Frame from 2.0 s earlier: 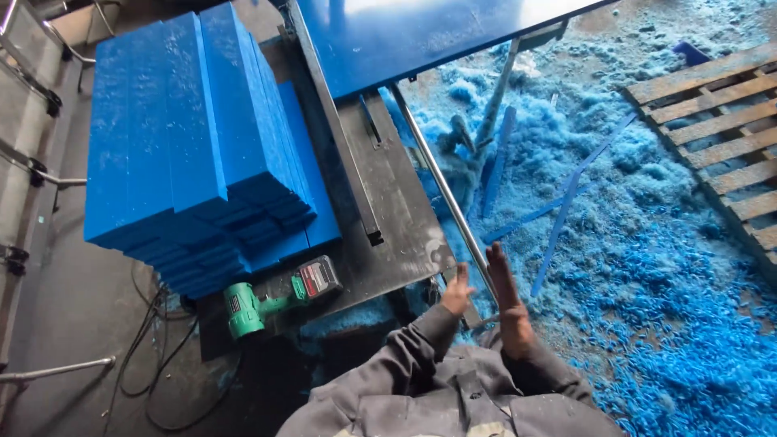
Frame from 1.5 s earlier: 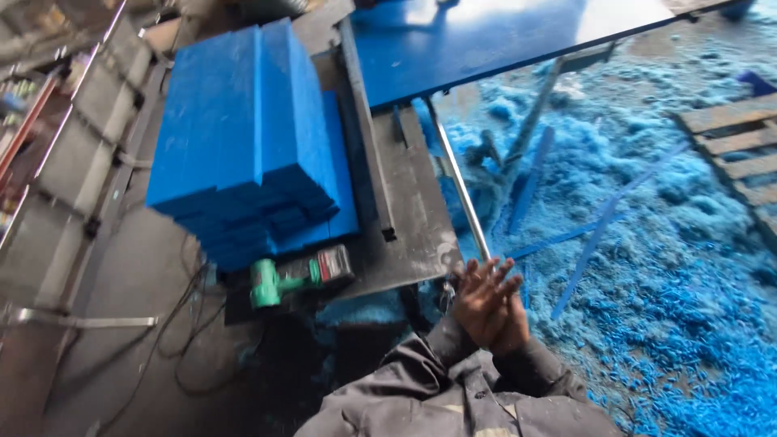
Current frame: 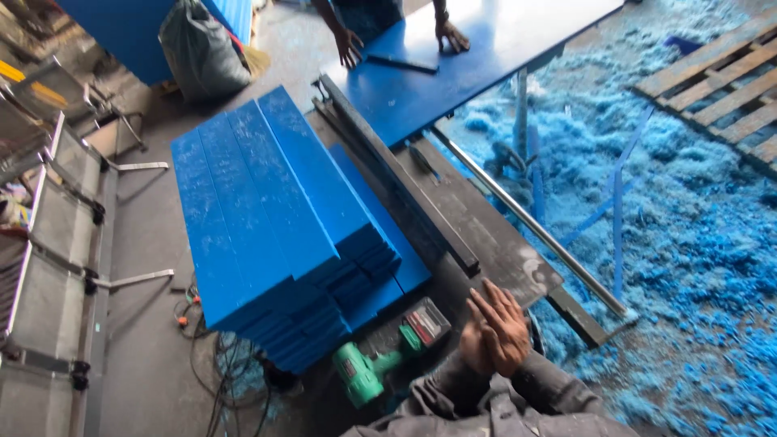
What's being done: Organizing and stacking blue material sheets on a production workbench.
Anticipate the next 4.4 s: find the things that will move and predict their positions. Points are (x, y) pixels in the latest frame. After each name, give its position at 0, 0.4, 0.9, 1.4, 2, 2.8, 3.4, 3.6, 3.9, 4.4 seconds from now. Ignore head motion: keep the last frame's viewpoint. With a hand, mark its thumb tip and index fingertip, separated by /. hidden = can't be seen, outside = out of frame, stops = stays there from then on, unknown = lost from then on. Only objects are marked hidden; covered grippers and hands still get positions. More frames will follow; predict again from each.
left hand: (480, 330)/(471, 307) (469, 305)/(471, 285) (350, 231)/(345, 223) (333, 227)/(321, 217) (330, 236)/(317, 221) (336, 234)/(320, 219) (341, 231)/(323, 217) (347, 230)/(329, 215) (373, 177)/(370, 168) (377, 176)/(375, 174)
right hand: (481, 331)/(474, 296) (494, 315)/(495, 289) (485, 321)/(487, 304) (465, 276)/(475, 261) (452, 263)/(462, 251) (455, 263)/(467, 252) stops

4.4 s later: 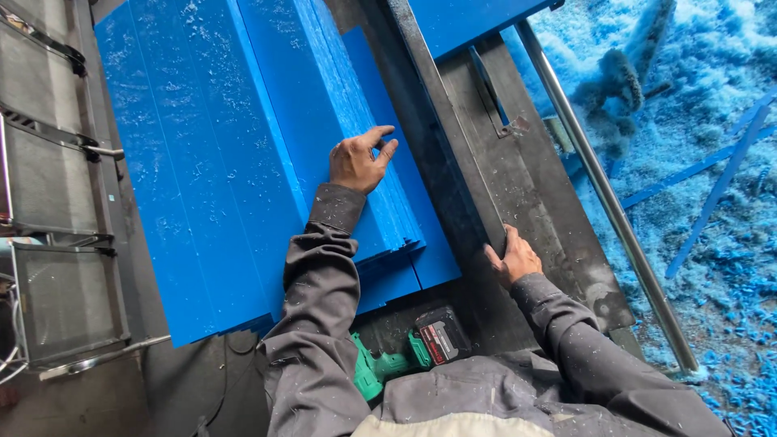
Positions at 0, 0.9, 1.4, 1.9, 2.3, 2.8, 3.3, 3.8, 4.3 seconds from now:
left hand: (395, 141)/(392, 130) (400, 133)/(392, 148) (400, 135)/(394, 147) (506, 305)/(479, 250) (536, 347)/(491, 280) (558, 316)/(537, 260) (440, 158)/(449, 133) (400, 152)/(401, 142) (404, 154)/(405, 144)
right hand: (488, 250)/(506, 231) (488, 249)/(507, 229) (487, 251)/(506, 230) (537, 277)/(561, 239) (489, 219)/(510, 198) (494, 227)/(513, 208) stops

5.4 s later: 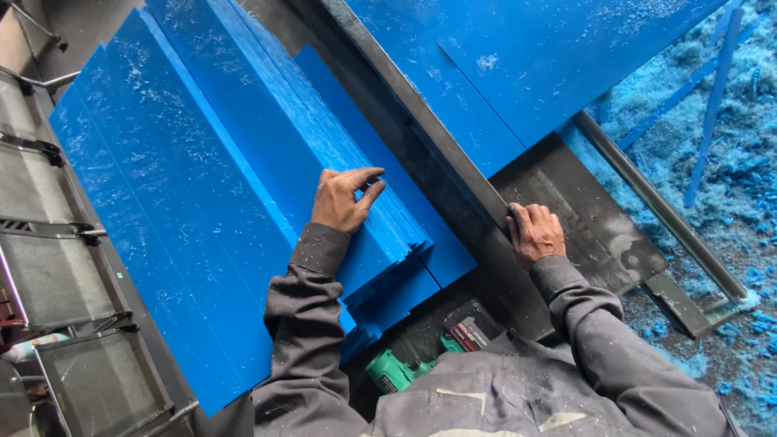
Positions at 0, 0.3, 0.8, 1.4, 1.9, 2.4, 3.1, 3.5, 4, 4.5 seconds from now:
long blue plastic strip: (427, 70) (427, 70) (427, 70) (427, 70) (527, 136) (532, 141) (531, 157) (537, 173) (592, 253) (616, 298)
left hand: (383, 184)/(383, 172) (383, 183)/(381, 172) (382, 186)/(380, 175) (383, 187)/(383, 179) (396, 180)/(392, 176) (432, 190)/(421, 169) (543, 187)/(500, 170) (570, 224)/(526, 201) (618, 310)/(585, 290) (599, 299)/(560, 306)
right hand: (507, 217)/(512, 204) (505, 225)/(509, 210) (505, 229)/(509, 213) (506, 229)/(510, 214) (523, 200)/(521, 192) (536, 208)/(535, 187) (559, 242)/(556, 220) (586, 268)/(573, 246) (681, 356)/(708, 347) (757, 405)/(745, 395)

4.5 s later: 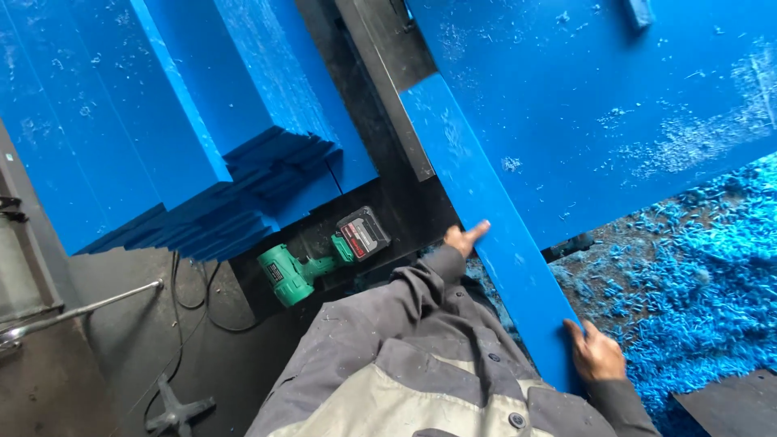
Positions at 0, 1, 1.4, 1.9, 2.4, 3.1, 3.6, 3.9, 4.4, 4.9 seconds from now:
long blue plastic strip: (495, 225) (174, 70) (140, 31) (159, 23) (216, 43) stops
left hand: (485, 227)/(455, 232) (257, 198)/(246, 167) (129, 175)/(117, 158) (31, 147)/(5, 144) (20, 146)/outside (51, 144)/(12, 139) (165, 106)/(131, 92) (156, 105)/(134, 93) (157, 110)/(130, 100) (157, 116)/(127, 104)
right hand: (573, 332)/(569, 325) (259, 181)/(273, 135) (192, 109)/(199, 66) (190, 86)/(197, 51) (122, 174)/(111, 126) (257, 215)/(260, 194) (413, 182)/(417, 156) (428, 183)/(418, 157) (439, 171)/(448, 148) (435, 179)/(443, 154)

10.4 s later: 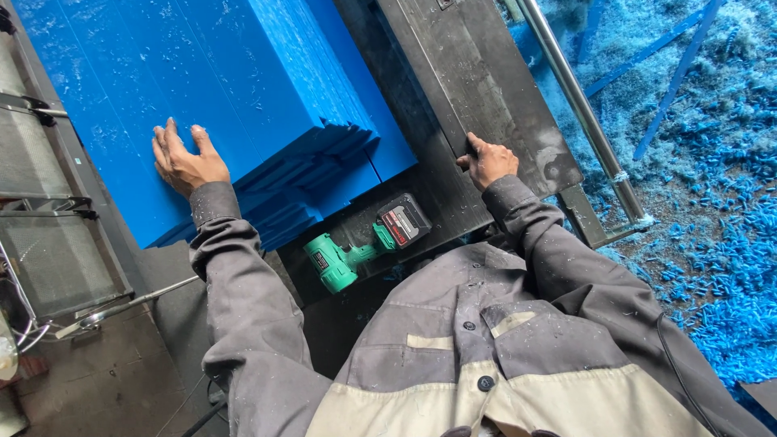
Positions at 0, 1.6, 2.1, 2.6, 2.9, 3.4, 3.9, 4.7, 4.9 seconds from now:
right hand: (462, 159)/(468, 136) (471, 153)/(466, 132) (472, 142)/(468, 131) (470, 159)/(469, 139) (465, 161)/(468, 140) (463, 159)/(468, 139) (460, 161)/(470, 138) (435, 56)/(431, 50) (431, 57)/(425, 40)

